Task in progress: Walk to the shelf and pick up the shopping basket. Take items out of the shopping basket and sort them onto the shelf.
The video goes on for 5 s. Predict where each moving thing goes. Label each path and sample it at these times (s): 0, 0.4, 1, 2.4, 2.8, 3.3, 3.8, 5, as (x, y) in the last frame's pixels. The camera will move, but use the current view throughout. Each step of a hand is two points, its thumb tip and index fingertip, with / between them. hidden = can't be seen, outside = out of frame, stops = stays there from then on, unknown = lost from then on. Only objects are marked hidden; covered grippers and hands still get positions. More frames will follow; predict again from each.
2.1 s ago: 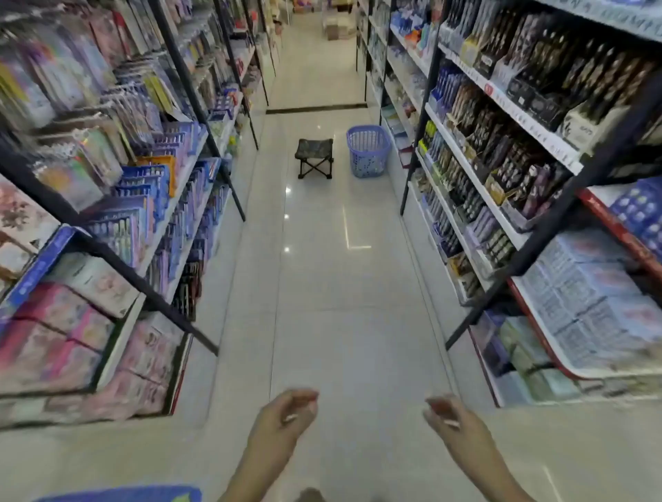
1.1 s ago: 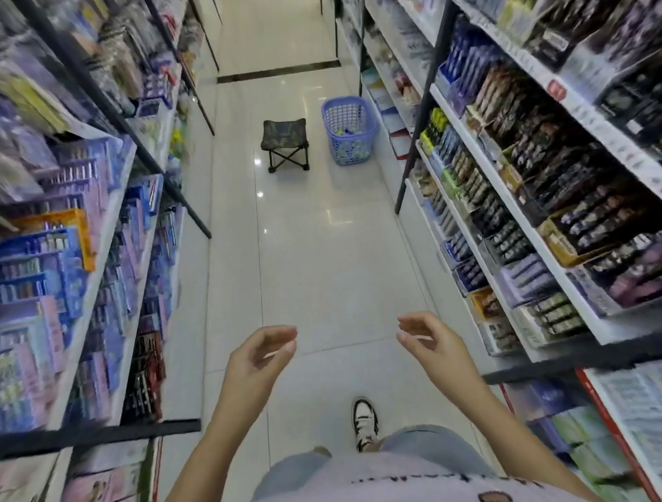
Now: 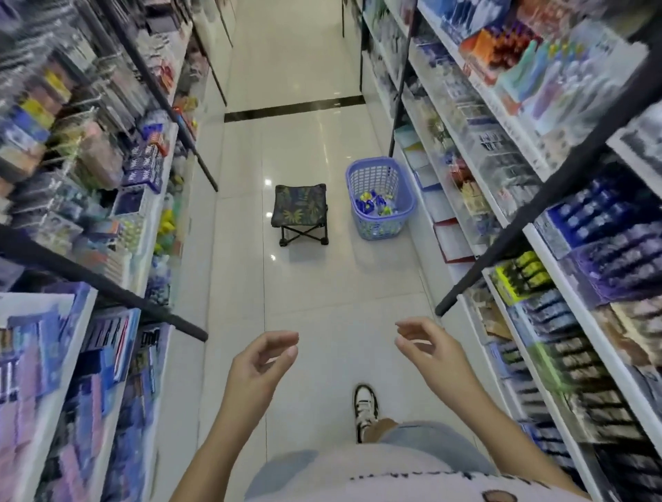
left hand: (294, 349)/(297, 340) (280, 239)/(282, 230) (299, 110)/(302, 104) (377, 150)/(379, 151) (377, 194)/(379, 191) (388, 193)/(388, 194) (378, 214)/(385, 210) (386, 209)/(395, 209)
right hand: (396, 338)/(395, 327) (345, 202)/(343, 191) (352, 127)/(352, 122) (387, 173)/(394, 179) (373, 210)/(391, 216) (374, 220)/(382, 225) (400, 212)/(398, 214) (386, 215)/(388, 227)

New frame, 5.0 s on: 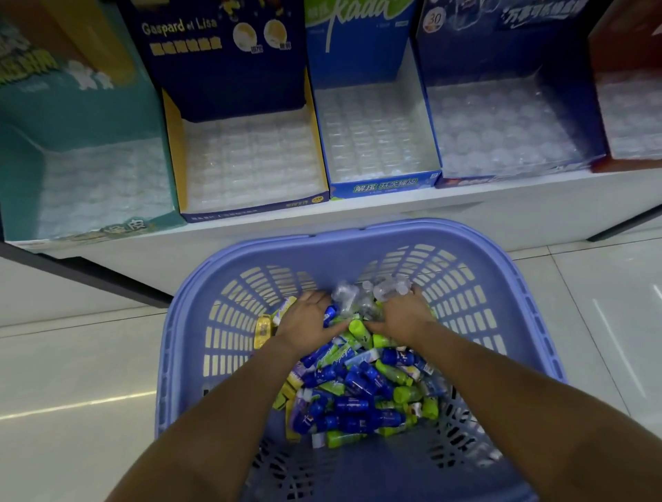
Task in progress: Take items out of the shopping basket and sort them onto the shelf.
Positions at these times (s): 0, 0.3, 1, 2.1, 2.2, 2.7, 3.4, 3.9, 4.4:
green bottle-shaped eraser: hidden hidden hidden hidden hidden hidden (392, 359) (413, 292) (336, 269)
yellow carton-shaped eraser: hidden hidden hidden hidden hidden hidden (397, 394) (378, 317) (291, 296)
yellow carton-shaped eraser: hidden hidden hidden hidden hidden hidden (417, 402) (398, 357) (326, 352)
light blue eraser: hidden hidden hidden hidden hidden hidden hidden (355, 355) (284, 335)
green and blue Kada eraser: hidden hidden hidden hidden hidden hidden hidden (331, 361) (252, 339)
left hand: (348, 319)/(334, 292) (365, 317)/(347, 300) (367, 303)/(357, 311) (349, 320)/(339, 307) (350, 321)/(338, 316) (335, 385)/(325, 369) (281, 405)/(268, 390) (371, 330)/(390, 314) (324, 318)/(349, 295)
right hand: (362, 321)/(387, 318) (357, 334)/(370, 310) (343, 349)/(357, 334) (370, 320)/(382, 339) (369, 324)/(374, 335) (347, 395)/(348, 384) (380, 385)/(363, 367) (374, 309)/(362, 276) (299, 284)/(277, 251)

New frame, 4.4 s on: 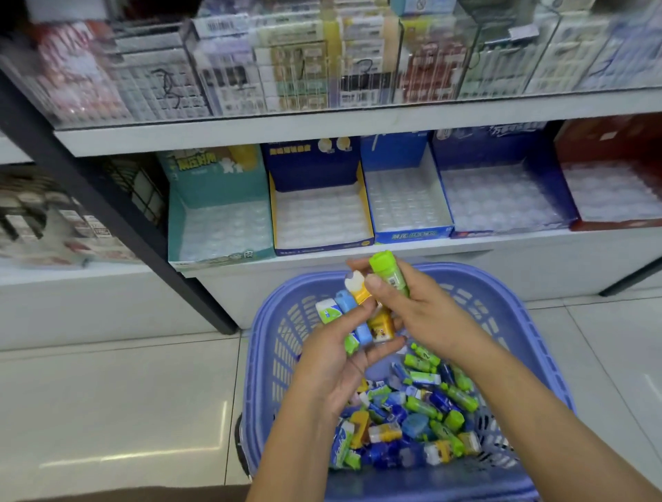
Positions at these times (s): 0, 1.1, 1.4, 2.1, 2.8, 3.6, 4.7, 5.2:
green bottle-shaped eraser: (388, 272) (451, 157) (444, 158) stops
yellow carton-shaped eraser: (360, 289) (430, 210) (428, 215) (409, 217) (312, 172) (281, 187) stops
yellow carton-shaped eraser: (381, 324) (434, 238) (431, 242) (370, 245) (306, 248) (273, 242) (306, 186) (301, 185)
light blue eraser: (353, 316) (417, 224) (415, 229) (396, 235) (284, 247) (250, 246) (260, 249) (283, 245)
green and blue Kada eraser: (333, 317) (401, 221) (399, 227) (383, 237) (264, 251) (237, 258) (241, 258) (255, 261)
left hand: (380, 302)/(393, 294) (439, 219)/(439, 216) (436, 225)/(438, 220) (418, 236)/(410, 219) (306, 238)/(305, 236) (273, 240)/(270, 239) (263, 246)/(267, 237) (271, 237)/(284, 234)
right hand: (368, 278)/(350, 264) (455, 159)/(452, 157) (445, 166)/(443, 164) (391, 226)/(403, 224) (317, 166)/(313, 158) (275, 180)/(282, 171) (310, 178)/(307, 171) (290, 243)/(263, 213)

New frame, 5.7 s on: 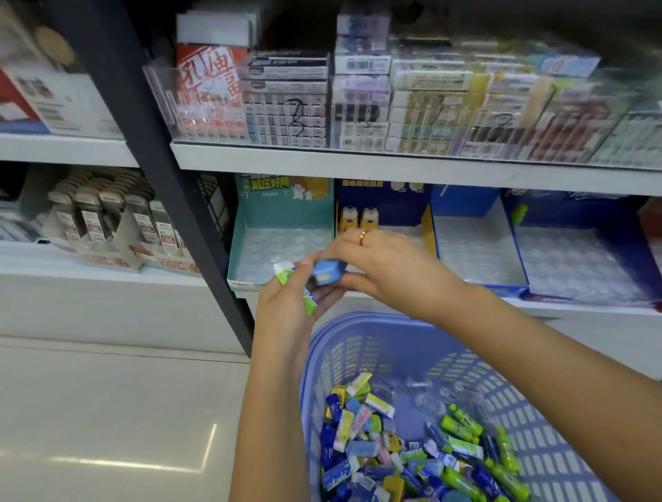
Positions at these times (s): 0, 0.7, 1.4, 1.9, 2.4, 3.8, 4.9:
light blue eraser: (328, 271) (317, 218) stops
green and blue Kada eraser: (294, 287) (261, 289) (250, 285) (304, 276) (459, 206) (441, 208) (441, 208)
left hand: (310, 258)/(328, 254) (271, 276)/(279, 269) (233, 267)/(248, 260) (288, 256)/(307, 252) (467, 280)/(471, 254) outside/(404, 460) (422, 443)/(415, 432)
right hand: (332, 272)/(321, 248) (325, 212)/(326, 206) (297, 252)/(300, 244) (308, 288)/(298, 266) (473, 201)/(470, 200) (469, 463)/(456, 400) (444, 433)/(434, 422)

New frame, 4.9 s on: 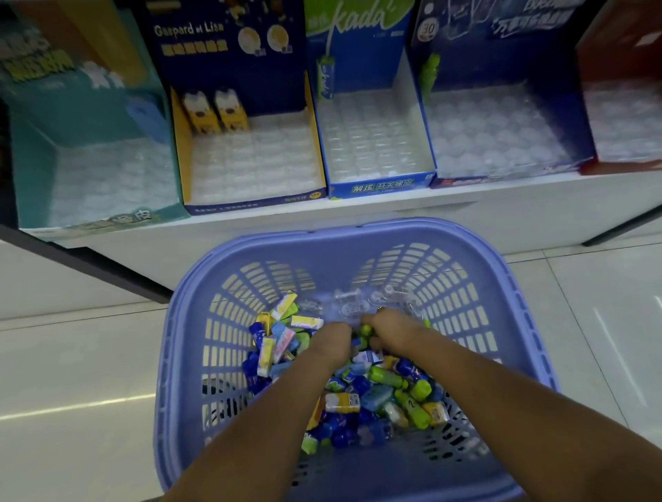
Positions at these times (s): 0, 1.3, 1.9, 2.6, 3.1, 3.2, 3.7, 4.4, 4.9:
green bottle-shaped eraser: hidden (481, 213) (458, 74) (433, 90) (438, 82) stops
green and blue Kada eraser: hidden (403, 234) (418, 173) (407, 195) (352, 205) (349, 197) (375, 133) (340, 71) (329, 82)
green bottle-shaped eraser: hidden (359, 211) (371, 148) (372, 155) (301, 173) (297, 171) (264, 166) (274, 163) (274, 161)
green and blue Kada eraser: hidden (370, 236) (380, 193) (372, 202) (318, 212) (320, 210) (288, 199) (277, 203) (277, 203)
left hand: (353, 348)/(348, 339) (379, 201)/(415, 220) (399, 138)/(426, 161) (402, 155)/(415, 180) (331, 166)/(364, 190) (325, 168)/(362, 193) (294, 169)/(313, 185) (275, 161)/(301, 172) (278, 163)/(304, 170)
right hand: (372, 337)/(365, 327) (492, 182)/(454, 187) (466, 74)/(464, 62) (419, 103)/(434, 86) (371, 153)/(379, 163) (338, 201)/(348, 180) (387, 117)/(389, 103) (329, 46)/(340, 19) (331, 68)/(327, 65)

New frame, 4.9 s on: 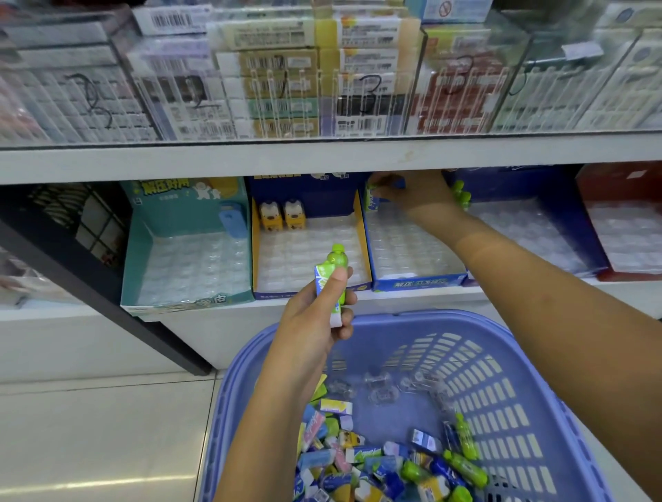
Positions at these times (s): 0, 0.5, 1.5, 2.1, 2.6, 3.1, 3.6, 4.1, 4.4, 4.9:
green bottle-shaped eraser: (337, 264) (350, 267) (465, 221) stops
green and blue Kada eraser: (328, 292) (339, 293) (362, 303) (383, 274) (384, 198) (372, 208) stops
left hand: (345, 268)/(360, 271) (368, 290)/(371, 269) (362, 282)/(400, 287) (400, 280)/(396, 252) (419, 315)/(407, 260) (417, 316)/(409, 263) (397, 475)/(388, 423) outside/(381, 456) outside/(381, 456) (389, 452)/(381, 431)
right hand: (376, 188)/(373, 185) (363, 220)/(369, 229) (456, 223)/(462, 218) (392, 279)/(395, 274) (394, 196)/(398, 185) (385, 199)/(379, 191) outside/(404, 439) outside/(410, 479) outside/(412, 481) (431, 409)/(424, 426)

